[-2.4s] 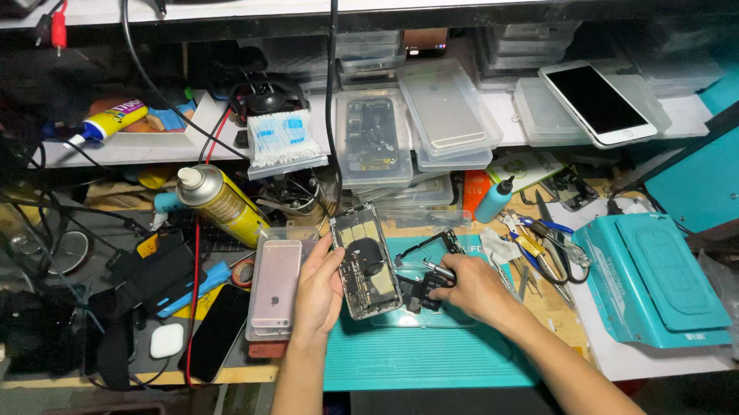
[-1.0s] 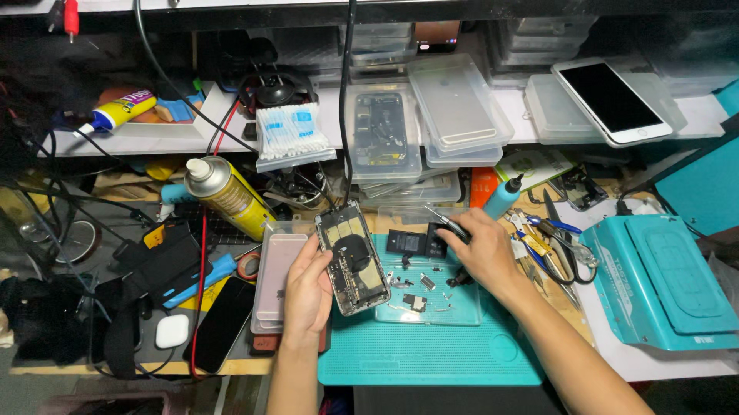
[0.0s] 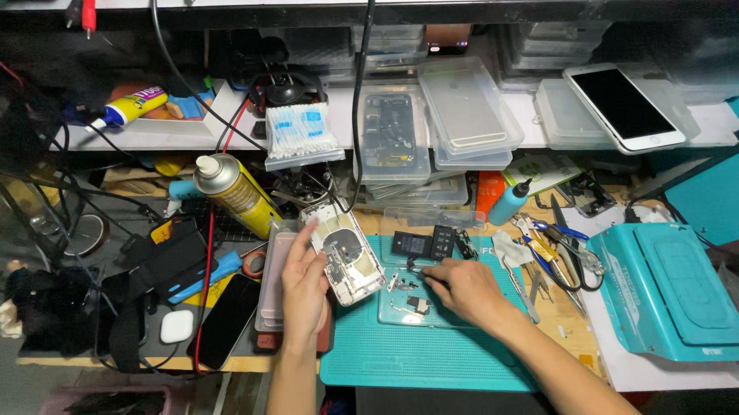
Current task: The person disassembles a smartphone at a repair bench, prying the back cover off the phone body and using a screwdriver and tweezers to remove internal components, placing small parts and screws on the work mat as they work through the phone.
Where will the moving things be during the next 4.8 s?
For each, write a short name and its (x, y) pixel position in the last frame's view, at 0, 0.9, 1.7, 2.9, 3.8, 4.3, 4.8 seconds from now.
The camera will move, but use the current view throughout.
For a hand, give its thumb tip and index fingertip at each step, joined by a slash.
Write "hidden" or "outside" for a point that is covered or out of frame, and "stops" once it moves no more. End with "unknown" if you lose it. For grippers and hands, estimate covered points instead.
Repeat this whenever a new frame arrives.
opened phone housing: (344, 254) (454, 274) (446, 273) (382, 247) (399, 249) (431, 252) (425, 254)
dark screwdriver with red cap: (425, 272) (504, 282) (494, 283) (494, 281) (467, 310) (477, 319) (477, 319)
brass-coloured screwdriver: hidden (525, 317) (525, 317) (525, 317) (525, 317) (525, 317) (513, 249)
left hand: (325, 255)/(315, 222) (451, 289)/(449, 272) (443, 285)/(441, 274) (374, 248)/(373, 240) (395, 252)/(393, 245) (426, 257)/(424, 249) (423, 263)/(423, 255)
right hand: (428, 282)/(426, 272) (500, 294)/(487, 274) (490, 294)/(480, 276) (479, 287)/(480, 278) (460, 295)/(468, 291) (507, 298)/(515, 291) (509, 264)/(503, 254)

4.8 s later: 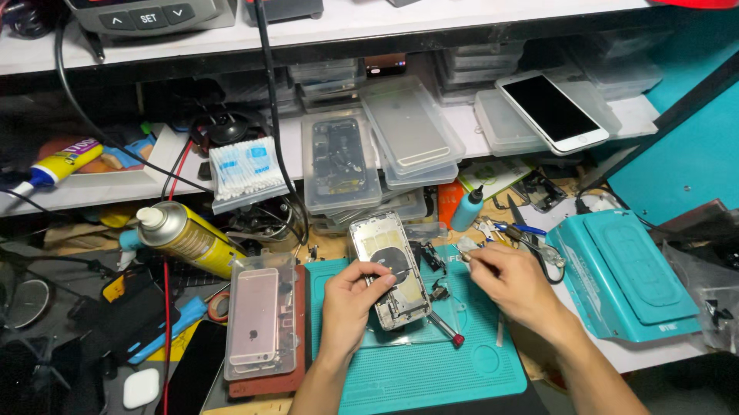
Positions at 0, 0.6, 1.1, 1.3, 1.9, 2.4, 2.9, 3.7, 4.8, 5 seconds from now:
opened phone housing: (390, 270) (400, 278) (402, 282) (402, 283) (404, 285) (403, 285) (403, 287) (391, 295) (396, 295) (400, 294)
brass-coloured screwdriver: (464, 258) (441, 286) (440, 287) (440, 287) (435, 289) (435, 289) (436, 290) (382, 272) (381, 274) (389, 271)
left hand: (390, 279)/(389, 271) (402, 293)/(399, 283) (403, 295)/(403, 285) (402, 297)/(404, 285) (402, 296)/(404, 286) (402, 297)/(404, 287) (403, 299)/(404, 288) (368, 275)/(357, 236) (375, 274)/(368, 236) (381, 272)/(373, 234)
right hand: (473, 268)/(466, 259) (439, 296)/(430, 280) (440, 297)/(431, 281) (439, 298)/(432, 282) (438, 299)/(431, 283) (439, 299)/(431, 283) (439, 300)/(430, 284) (407, 279)/(403, 267) stops

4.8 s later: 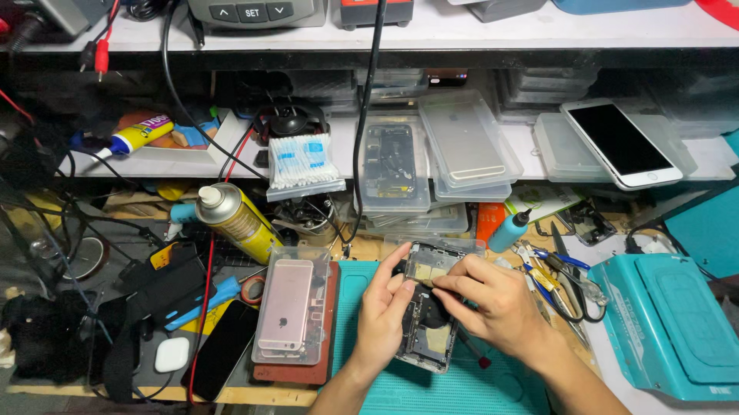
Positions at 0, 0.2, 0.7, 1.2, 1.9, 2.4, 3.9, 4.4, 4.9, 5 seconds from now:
opened phone housing: (430, 307) (433, 306) (453, 303) (455, 301) (453, 299) (450, 300) (382, 276) (384, 274) (381, 278) (380, 278)
brass-coloured screwdriver: (439, 286) (442, 284) (462, 281) (465, 279) (461, 278) (461, 280) (447, 271) (466, 292) (449, 304) (448, 305)
left hand: (411, 282)/(409, 243) (417, 281)/(413, 242) (436, 279)/(432, 240) (440, 275)/(439, 238) (438, 274)/(436, 237) (433, 275)/(432, 238) (365, 275)/(344, 235) (372, 273)/(353, 234) (366, 276)/(346, 236) (364, 275)/(342, 236)
right hand: (440, 294)/(438, 282) (443, 295)/(442, 281) (459, 285)/(464, 274) (464, 289)/(464, 274) (463, 290)/(462, 273) (463, 290)/(464, 275) (440, 279)/(440, 282) (459, 307)/(456, 304) (440, 316)/(439, 310) (440, 316)/(438, 310)

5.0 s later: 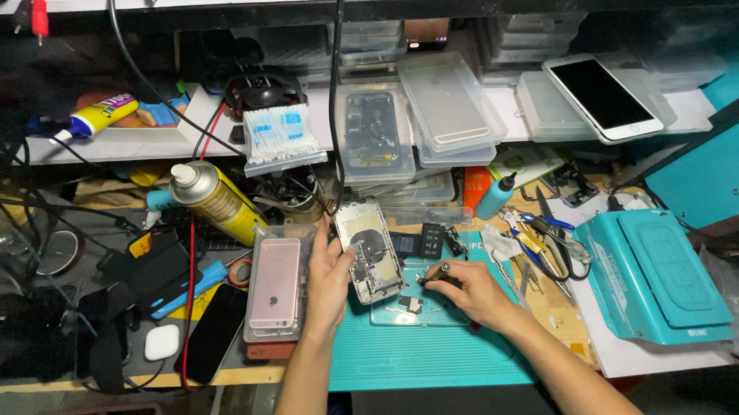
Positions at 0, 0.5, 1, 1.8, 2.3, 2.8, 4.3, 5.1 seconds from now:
opened phone housing: (368, 251) (379, 260) (428, 272) (432, 274) (425, 272) (425, 274) (427, 275) (423, 281)
brass-coloured screwdriver: (438, 273) (463, 256) (475, 247) (479, 250) (478, 274) (471, 284) (475, 279) (435, 258)
left hand: (352, 249)/(328, 212) (374, 258)/(380, 242) (433, 286)/(428, 274) (434, 283)/(431, 277) (421, 276)/(421, 268) (421, 282)/(420, 274) (423, 280)/(422, 248) (405, 259)/(403, 220)
right hand: (429, 284)/(428, 279) (464, 256)/(459, 252) (478, 247)/(471, 242) (479, 253)/(473, 244) (476, 283)/(489, 267) (464, 292)/(461, 281) (467, 286)/(465, 275) (439, 270)/(432, 254)

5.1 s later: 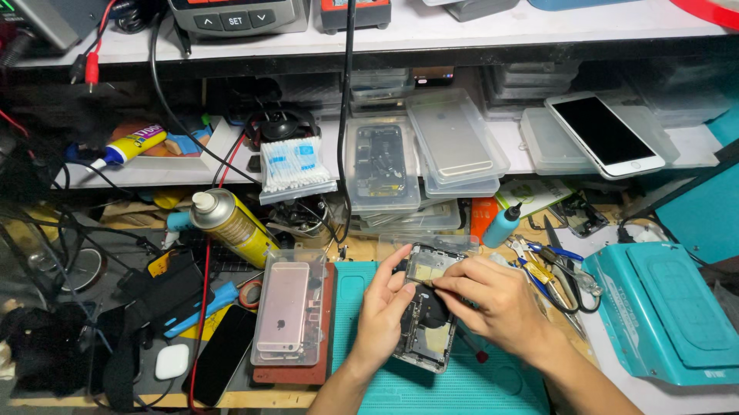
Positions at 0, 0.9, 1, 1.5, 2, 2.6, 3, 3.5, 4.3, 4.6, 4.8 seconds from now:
opened phone housing: (430, 308) (433, 303) (437, 299) (461, 295) (471, 298) (455, 297) (451, 293) (433, 291) (388, 282) (369, 277) (371, 275)
brass-coloured screwdriver: (441, 286) (440, 281) (443, 280) (474, 278) (485, 279) (467, 277) (462, 274) (486, 268) (480, 261) (476, 264) (472, 266)
left hand: (413, 285)/(411, 246) (417, 279)/(414, 243) (419, 277)/(416, 241) (442, 271)/(440, 238) (456, 275)/(454, 242) (441, 273)/(439, 241) (435, 268)/(433, 235) (410, 258)/(415, 239) (368, 264)/(366, 250) (349, 268)/(341, 246) (348, 265)/(342, 243)
right hand: (445, 298)/(439, 282) (440, 289)/(437, 276) (443, 290)/(442, 276) (470, 282)/(471, 271) (480, 280)/(484, 268) (462, 284)/(466, 270) (456, 281)/(460, 267) (462, 271)/(472, 273) (474, 260)/(475, 269) (461, 279)/(476, 267) (458, 281)/(478, 274)

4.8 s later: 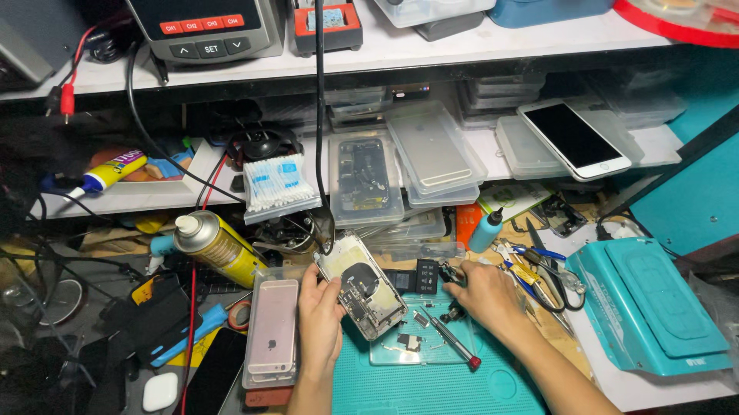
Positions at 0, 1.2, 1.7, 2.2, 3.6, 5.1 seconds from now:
opened phone housing: (360, 287) (382, 298) (437, 320) (434, 318) (427, 327) (426, 323)
brass-coloured screwdriver: (460, 272) (499, 241) (486, 263) (485, 278) (480, 276) (474, 277)
black flex cable assembly: (450, 273) (454, 238) (440, 273) (435, 279) (432, 284) (429, 289)
left hand: (336, 279)/(330, 257) (364, 280)/(376, 266) (428, 283)/(441, 286) (425, 287)/(435, 296) (418, 298)/(424, 298) (417, 293)/(417, 294)
right hand: (446, 288)/(465, 279) (469, 246)/(479, 246) (451, 275)/(456, 265) (451, 290)/(451, 265) (458, 283)/(453, 281) (456, 290)/(445, 271)

